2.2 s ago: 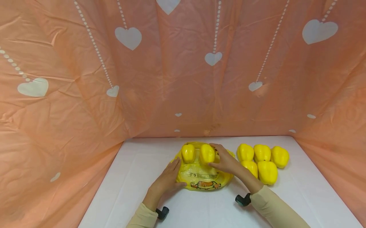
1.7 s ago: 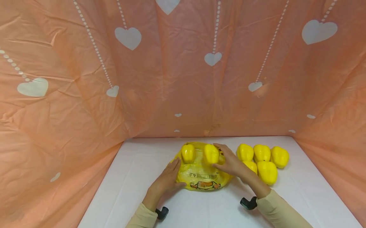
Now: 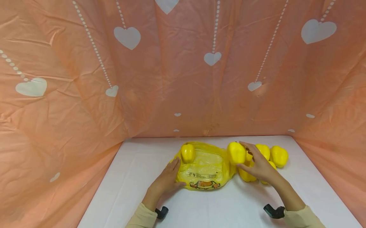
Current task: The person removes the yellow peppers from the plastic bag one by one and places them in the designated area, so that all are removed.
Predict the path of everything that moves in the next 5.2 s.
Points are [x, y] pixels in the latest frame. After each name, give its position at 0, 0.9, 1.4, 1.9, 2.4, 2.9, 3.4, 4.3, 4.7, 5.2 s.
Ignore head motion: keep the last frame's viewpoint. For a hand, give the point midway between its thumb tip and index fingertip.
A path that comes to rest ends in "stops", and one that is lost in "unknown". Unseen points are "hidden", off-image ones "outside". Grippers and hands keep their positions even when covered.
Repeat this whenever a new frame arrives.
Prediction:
yellow bell pepper: [236, 153] [254, 152] [264, 153] [274, 155] [284, 160] [288, 165] [287, 169] [286, 173] stops
right hand: [236, 154] [255, 154] [264, 154] [274, 157] [284, 161] [289, 167] [289, 170] [288, 174] stops

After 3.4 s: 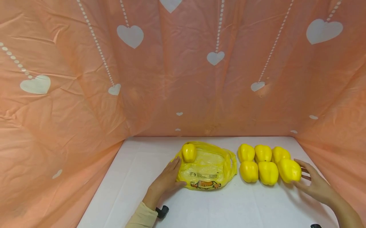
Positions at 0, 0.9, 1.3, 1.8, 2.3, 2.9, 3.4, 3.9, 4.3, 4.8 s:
right hand: [291, 172] [289, 176] [289, 177] [289, 176] [286, 168] [269, 158] [253, 154] [238, 152] [227, 153] [214, 155]

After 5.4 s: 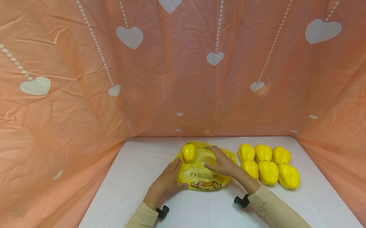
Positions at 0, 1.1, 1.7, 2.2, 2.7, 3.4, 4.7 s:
yellow bell pepper: [189, 153] [189, 153] [189, 153] [189, 153] [189, 153] [190, 153] [201, 153]
right hand: [202, 156] [191, 153] [187, 152] [187, 153] [187, 153] [187, 152] [200, 153]

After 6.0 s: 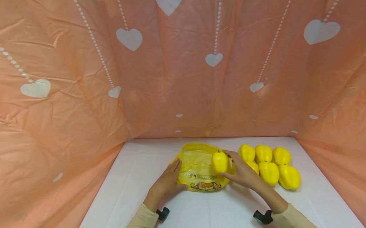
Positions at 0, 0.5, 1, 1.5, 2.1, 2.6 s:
yellow bell pepper: [220, 162] [227, 167] [234, 173] [240, 181] [248, 190] [254, 195]
right hand: [220, 163] [228, 167] [235, 173] [240, 181] [248, 190] [254, 194]

